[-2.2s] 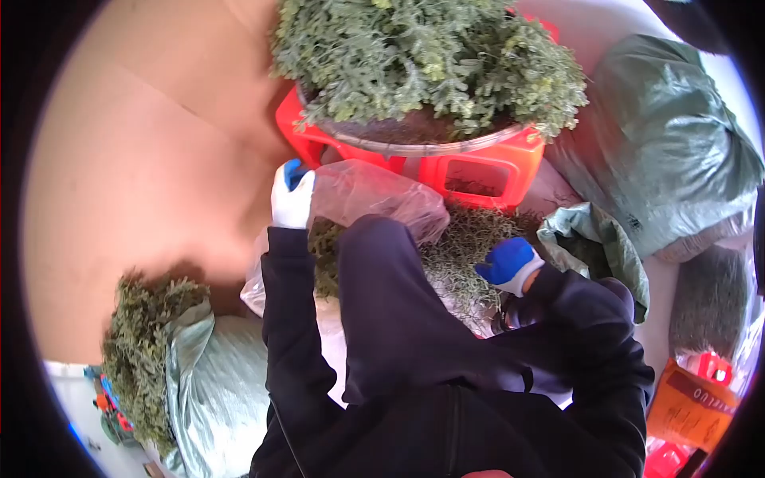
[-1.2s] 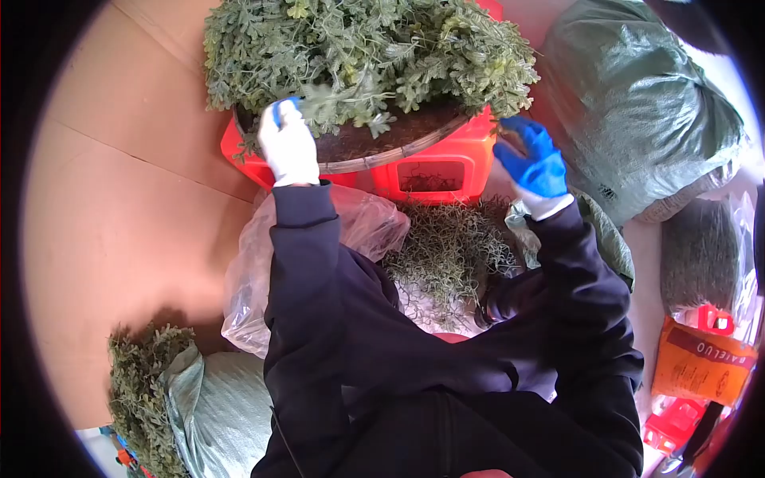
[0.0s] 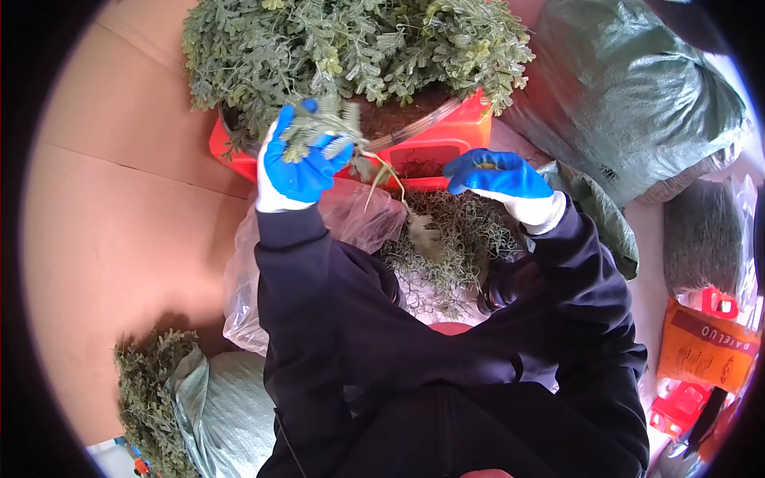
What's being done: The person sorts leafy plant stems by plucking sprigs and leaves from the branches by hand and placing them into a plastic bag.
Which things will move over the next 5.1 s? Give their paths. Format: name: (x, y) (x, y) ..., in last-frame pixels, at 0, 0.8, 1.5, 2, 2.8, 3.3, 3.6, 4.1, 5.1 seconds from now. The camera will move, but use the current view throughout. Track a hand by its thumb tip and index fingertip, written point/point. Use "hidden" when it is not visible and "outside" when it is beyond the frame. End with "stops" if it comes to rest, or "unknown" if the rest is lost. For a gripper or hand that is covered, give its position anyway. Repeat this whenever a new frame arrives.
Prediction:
leafy green sprig: (341, 143) (384, 180) (379, 188) (407, 192) (434, 248) (429, 230) (426, 233) (432, 207) (474, 253)
left hand: (282, 114)/(308, 102) (309, 116)/(341, 110) (309, 120)/(337, 122) (325, 136)/(334, 132) (452, 214)/(459, 172) (440, 176)/(443, 151) (430, 165)/(433, 148) (423, 151)/(423, 142) (454, 246)/(439, 243)
right hand: (470, 186)/(453, 179) (437, 235)/(417, 232) (447, 218)/(434, 200) (453, 229)/(453, 221) (465, 237)/(449, 217) (447, 268)/(440, 175) (456, 223)/(442, 178) (440, 219)/(434, 182) (484, 246)/(455, 240)

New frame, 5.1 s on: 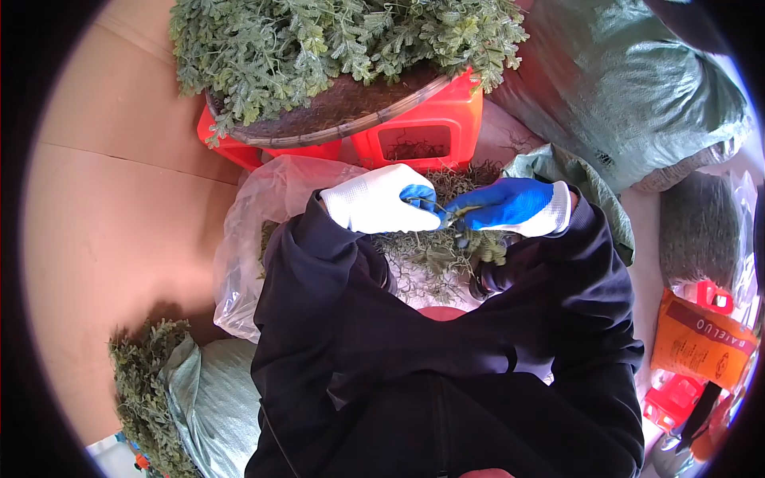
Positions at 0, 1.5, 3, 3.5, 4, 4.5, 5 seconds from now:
leafy green sprig: (460, 233) (416, 215) (476, 166) (265, 234) hidden hidden hidden
left hand: (439, 224)/(423, 222) (427, 161)/(425, 175) (490, 192)/(485, 197) (279, 231)/(289, 219) (252, 245)/(235, 239) (391, 77)/(377, 49) (404, 20)/(395, 9)
right hand: (471, 225)/(441, 219) (568, 173)/(567, 161) (506, 108)/(494, 119) (492, 193)/(494, 182) (461, 255)/(461, 245) (463, 247)/(474, 235) (472, 168)/(474, 159)

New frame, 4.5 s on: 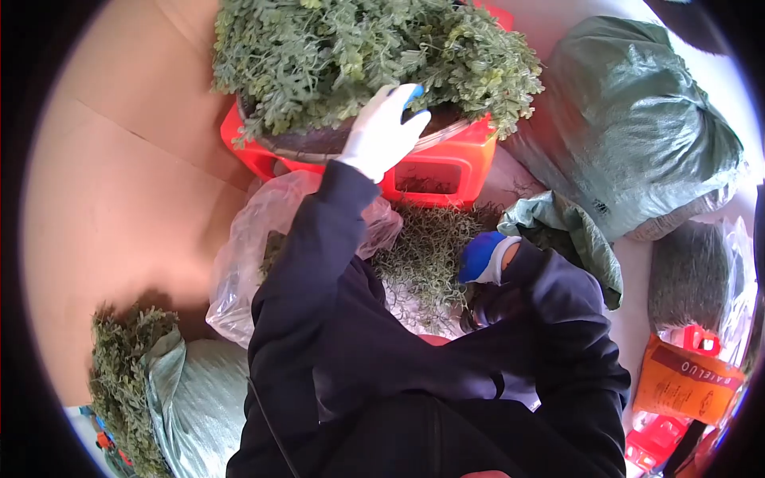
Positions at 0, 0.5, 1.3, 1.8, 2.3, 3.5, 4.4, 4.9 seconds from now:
leafy green sprig: hidden hidden (369, 82) (381, 73) (430, 202) (447, 216) (429, 233) (348, 148)
left hand: (423, 116)/(414, 88) (440, 65)/(434, 54) (301, 81)/(282, 70) (349, 86)/(346, 78) (431, 136)/(432, 142) (446, 168)/(462, 170) (445, 163)/(458, 165) (308, 101)/(313, 100)
right hand: (464, 278)/(474, 268) (480, 207)/(483, 199) (493, 132)/(517, 123) (507, 150)/(516, 150) (501, 175)/(482, 164) (519, 179)/(480, 173) (437, 245)/(421, 237) (484, 305)/(475, 296)

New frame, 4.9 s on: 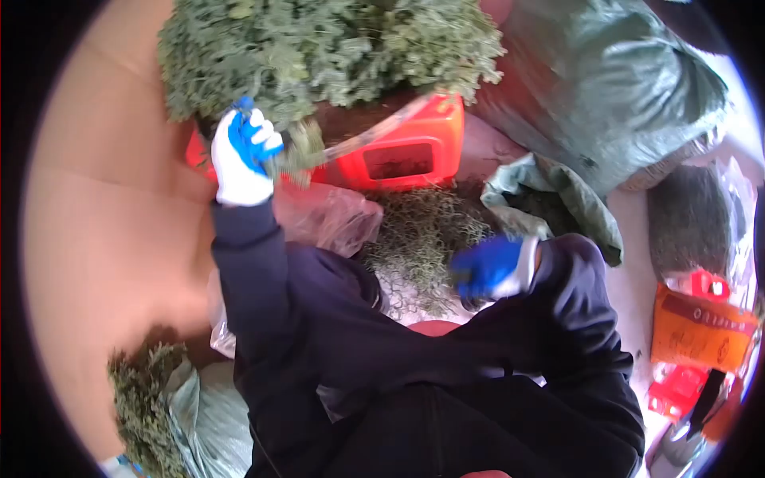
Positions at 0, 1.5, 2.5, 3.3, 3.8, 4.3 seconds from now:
leafy green sprig: (296, 153) (424, 168) (468, 187) (239, 258) hidden hidden
left hand: (249, 114)/(254, 112) (418, 161)/(406, 119) (482, 223)/(458, 137) (242, 239)/(242, 227) (243, 250)/(216, 232) (466, 79)/(447, 48)
right hand: (472, 289)/(463, 280) (459, 156)/(444, 145) (501, 153)/(479, 145) (465, 236)/(456, 227) (457, 279)/(448, 252) (453, 241)/(456, 230)

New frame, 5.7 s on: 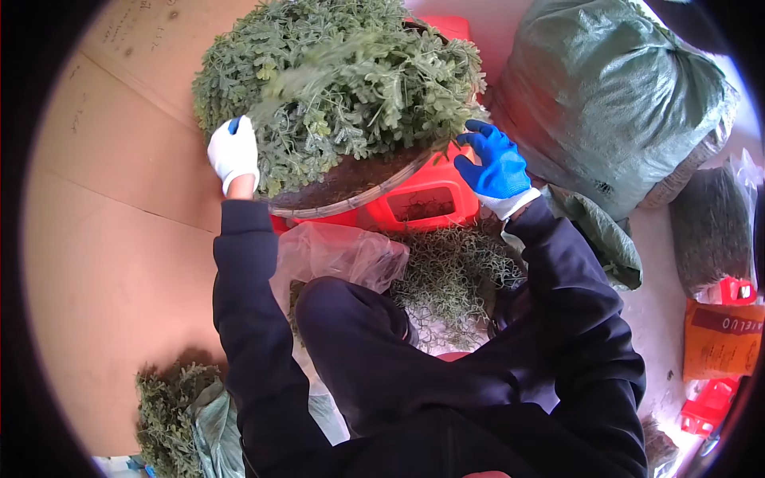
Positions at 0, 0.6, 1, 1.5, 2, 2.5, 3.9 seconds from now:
leafy green sprig: hidden hidden hidden hidden (354, 88) outside (366, 248)
left hand: (245, 118)/(244, 126) (230, 193)/(228, 198) (320, 91)/(314, 63) (370, 85)/(378, 66) (357, 128)/(348, 108) (245, 1)/(233, 15) (396, 192)/(413, 177)
right hand: (462, 160)/(465, 139) (458, 171)/(460, 144) (449, 177)/(451, 151) (453, 185)/(454, 160) (457, 193)/(458, 176) (462, 199)/(464, 183) (422, 222)/(419, 201)

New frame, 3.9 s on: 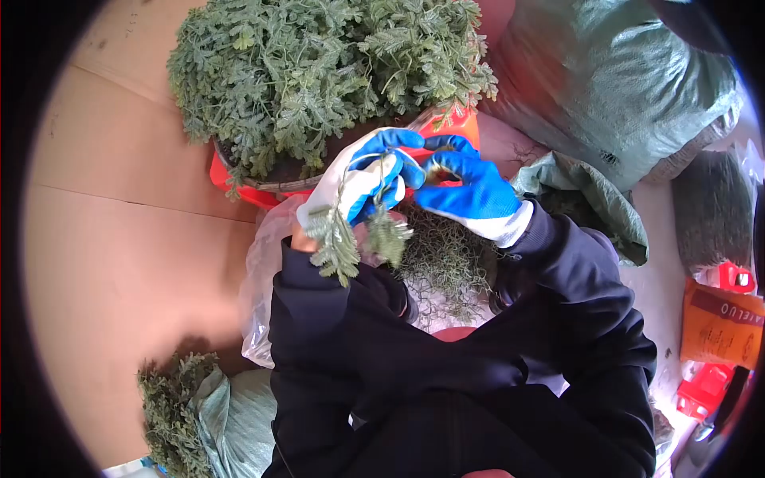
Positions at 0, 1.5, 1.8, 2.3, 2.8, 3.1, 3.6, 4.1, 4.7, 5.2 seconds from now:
leafy green sprig: (361, 225) (391, 239) (459, 244) (427, 202) (445, 198) (436, 187) (476, 257) (368, 332) hidden hidden
left hand: (396, 158)/(415, 140) (415, 188)/(415, 191) (406, 222)/(406, 222) (408, 174)/(411, 197) (424, 167)/(453, 164) (382, 159)/(426, 186) (475, 241)/(489, 177) (415, 315)/(401, 310) (271, 265)/(252, 253) (423, 78)/(394, 49)
right hand: (425, 193)/(421, 168) (463, 208)/(463, 221) (530, 228)/(524, 227) (562, 193)/(578, 192) (485, 180)/(470, 142) (454, 181)/(436, 177) (485, 189)/(473, 200) (552, 159)/(554, 150) (471, 257)/(471, 246) (456, 234)/(461, 222)

